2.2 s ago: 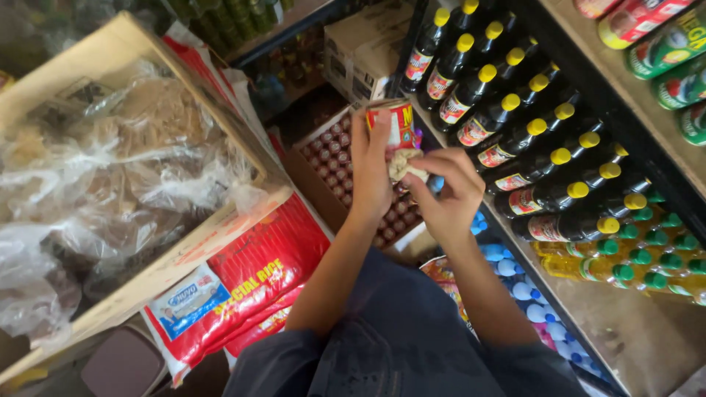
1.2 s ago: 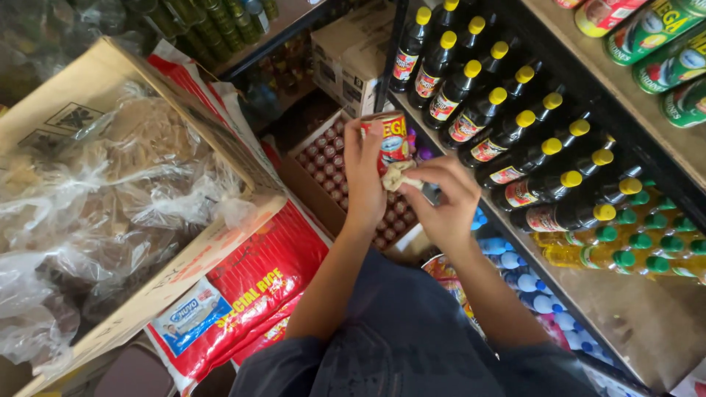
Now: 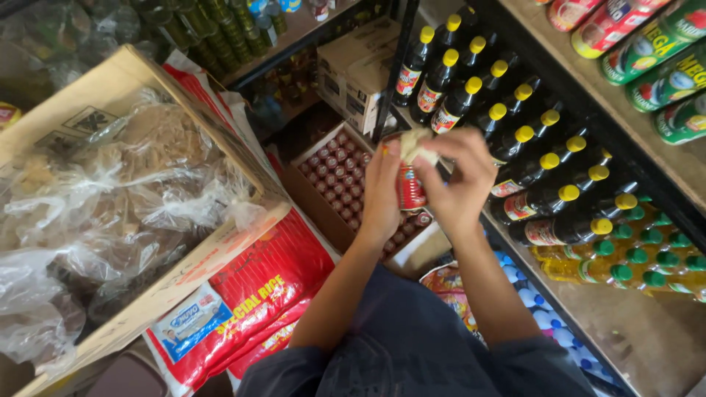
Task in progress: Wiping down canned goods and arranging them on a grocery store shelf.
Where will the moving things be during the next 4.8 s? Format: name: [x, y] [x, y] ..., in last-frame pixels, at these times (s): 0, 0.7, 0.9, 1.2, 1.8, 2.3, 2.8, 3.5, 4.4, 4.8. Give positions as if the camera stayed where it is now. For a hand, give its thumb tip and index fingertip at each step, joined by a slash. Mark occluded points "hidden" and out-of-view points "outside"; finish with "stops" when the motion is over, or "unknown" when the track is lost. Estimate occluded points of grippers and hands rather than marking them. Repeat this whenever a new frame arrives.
red sardine can: [409, 176] [388, 156] [408, 178] [394, 158] [407, 175] [407, 177] [406, 174] [392, 147] [384, 152] [401, 170]
small cream wiping rag: [416, 146] [397, 180] [415, 138] [400, 180] [417, 145] [413, 144] [415, 144] [401, 170] [392, 185] [411, 168]
left hand: [398, 144]/[414, 137] [383, 130]/[387, 124] [400, 146]/[415, 138] [385, 131]/[374, 128] [399, 144]/[409, 134] [399, 149]/[409, 140] [397, 143]/[403, 134] [382, 128]/[391, 122] [368, 136]/[372, 127] [398, 143]/[405, 133]
right hand: [412, 154]/[424, 145] [395, 185]/[404, 175] [411, 146]/[424, 135] [399, 185]/[409, 176] [413, 151]/[426, 142] [409, 151]/[421, 140] [411, 152]/[423, 140] [396, 175]/[409, 165] [389, 193]/[399, 182] [408, 177]/[419, 166]

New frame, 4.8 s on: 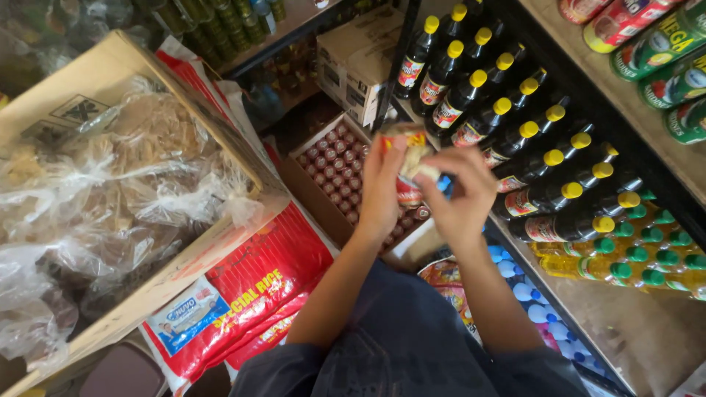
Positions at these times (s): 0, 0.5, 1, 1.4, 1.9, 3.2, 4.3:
red sardine can: [406, 165] [402, 160] [398, 150] [410, 171] [412, 172] [415, 174] [410, 169]
small cream wiping rag: [417, 163] [410, 168] [405, 173] [419, 147] [422, 157] [426, 137] [421, 150]
left hand: [405, 138]/[412, 127] [392, 134]/[401, 123] [382, 130]/[394, 115] [405, 141]/[413, 129] [402, 137]/[421, 130] [410, 146]/[417, 135] [408, 139]/[414, 127]
right hand: [414, 173]/[426, 161] [409, 176]/[421, 164] [405, 180]/[415, 169] [415, 155]/[429, 145] [415, 166]/[429, 155] [420, 145]/[436, 136] [416, 162]/[431, 151]

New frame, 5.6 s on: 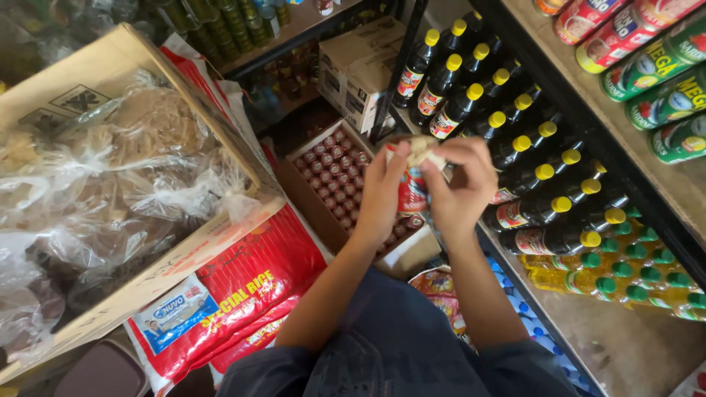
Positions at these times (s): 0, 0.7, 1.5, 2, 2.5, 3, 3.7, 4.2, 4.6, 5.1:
red sardine can: [410, 180] [392, 163] [395, 171] [395, 168] [392, 167] [392, 174] [388, 172] [396, 173] [386, 166] [392, 167]
small cream wiping rag: [421, 151] [399, 181] [410, 172] [412, 170] [401, 171] [393, 169] [388, 177] [407, 153] [395, 163] [399, 167]
left hand: [406, 144]/[417, 149] [384, 138]/[390, 127] [416, 188]/[407, 147] [411, 186]/[405, 144] [419, 182]/[404, 146] [419, 186]/[406, 148] [414, 184]/[401, 146] [412, 182]/[402, 147] [408, 173]/[397, 142] [417, 176]/[404, 145]
right hand: [417, 158]/[432, 149] [397, 190]/[411, 180] [422, 173]/[414, 168] [417, 176]/[412, 166] [397, 173]/[393, 167] [397, 168]/[397, 169] [393, 173]/[394, 175] [407, 148]/[412, 151] [399, 160]/[399, 160] [401, 166]/[399, 163]

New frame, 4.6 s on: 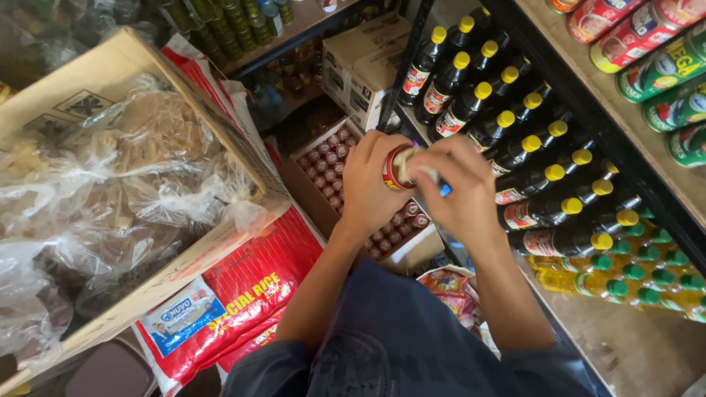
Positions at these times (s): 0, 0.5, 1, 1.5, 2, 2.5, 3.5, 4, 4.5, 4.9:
red sardine can: [397, 169] [403, 170] [403, 172] [418, 175] [408, 172] [405, 170] [397, 161] [402, 159] [400, 153] [398, 144]
small cream wiping rag: [407, 167] [412, 171] [410, 178] [433, 160] [421, 162] [411, 161] [413, 164] [413, 171] [402, 176] [402, 161]
left hand: [419, 175]/[408, 145] [428, 178]/[416, 148] [432, 180]/[418, 150] [441, 191]/[428, 152] [425, 185]/[416, 147] [436, 180]/[417, 147] [373, 137]/[410, 143] [384, 133]/[421, 144] [380, 129]/[418, 140] [384, 121]/[420, 132]
right hand: [412, 164]/[412, 164] [413, 170]/[411, 167] [411, 181]/[409, 176] [431, 159]/[431, 161] [423, 150]/[424, 154] [413, 158]/[413, 156] [417, 163]/[409, 161] [420, 174]/[416, 175] [411, 177]/[406, 183] [411, 160]/[402, 166]

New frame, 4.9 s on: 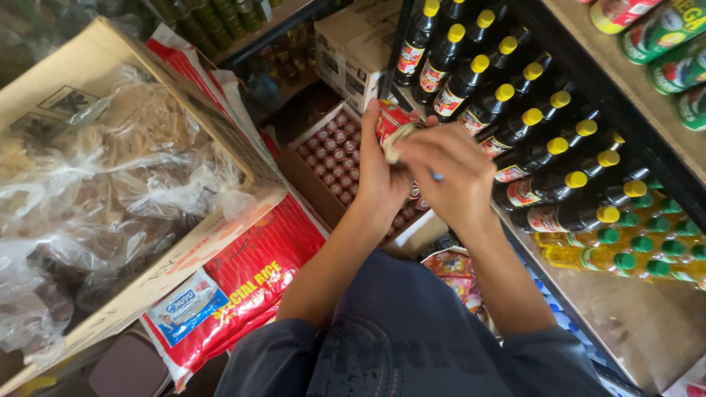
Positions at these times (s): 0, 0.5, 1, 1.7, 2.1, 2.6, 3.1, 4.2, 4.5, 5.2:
red sardine can: [394, 128] [391, 124] [399, 119] [406, 115] [395, 128] [390, 108] [397, 110] hidden hidden hidden
small cream wiping rag: [395, 144] [391, 143] [403, 123] [440, 134] [472, 129] [495, 117] [489, 115] [454, 131] [473, 150] [458, 255]
left hand: [378, 105]/[415, 115] [373, 104]/[409, 112] [381, 98]/[412, 107] [427, 107]/[393, 94] [415, 134]/[393, 112] [387, 119]/[392, 90] [381, 132]/[402, 97] [445, 144]/[440, 121] [444, 138]/[443, 117] [434, 154]/[428, 140]
right hand: [405, 143]/[396, 150] [402, 142]/[395, 148] [414, 123]/[412, 128] [438, 135]/[435, 125] [473, 132]/[469, 126] [495, 124]/[491, 116] [489, 119]/[487, 115] [456, 136]/[460, 116] [474, 154]/[478, 138] [459, 259]/[455, 248]

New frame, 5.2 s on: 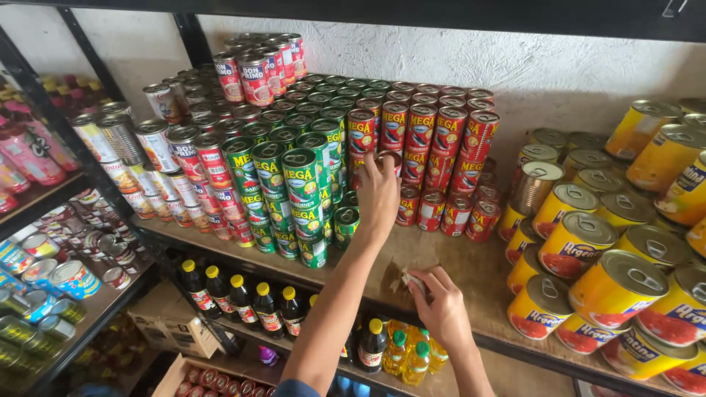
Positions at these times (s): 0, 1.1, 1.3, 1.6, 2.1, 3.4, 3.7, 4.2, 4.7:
small cream wiping rag: [410, 280] [407, 170] [406, 163] [407, 161] [388, 156] [358, 122] [357, 149] [363, 125] [369, 134]
red sardine can: [387, 168] [396, 172] [405, 190] [406, 187] [382, 172] [366, 150] [358, 137] [368, 146] [373, 156]
left hand: [395, 176]/[387, 162] [394, 156]/[389, 130] [388, 158]/[399, 143] [390, 153]/[405, 140] [368, 138]/[387, 125] [349, 123]/[368, 121] [342, 117]/[357, 112] [354, 114]/[366, 111] [360, 124]/[369, 118]
right hand: [411, 284]/[408, 273] [409, 184]/[408, 182] [412, 176]/[410, 167] [419, 164]/[415, 161] [390, 165]/[383, 158] [366, 122]/[363, 123] [369, 144]/[364, 146] [372, 129]/[366, 133] [374, 137]/[371, 140]

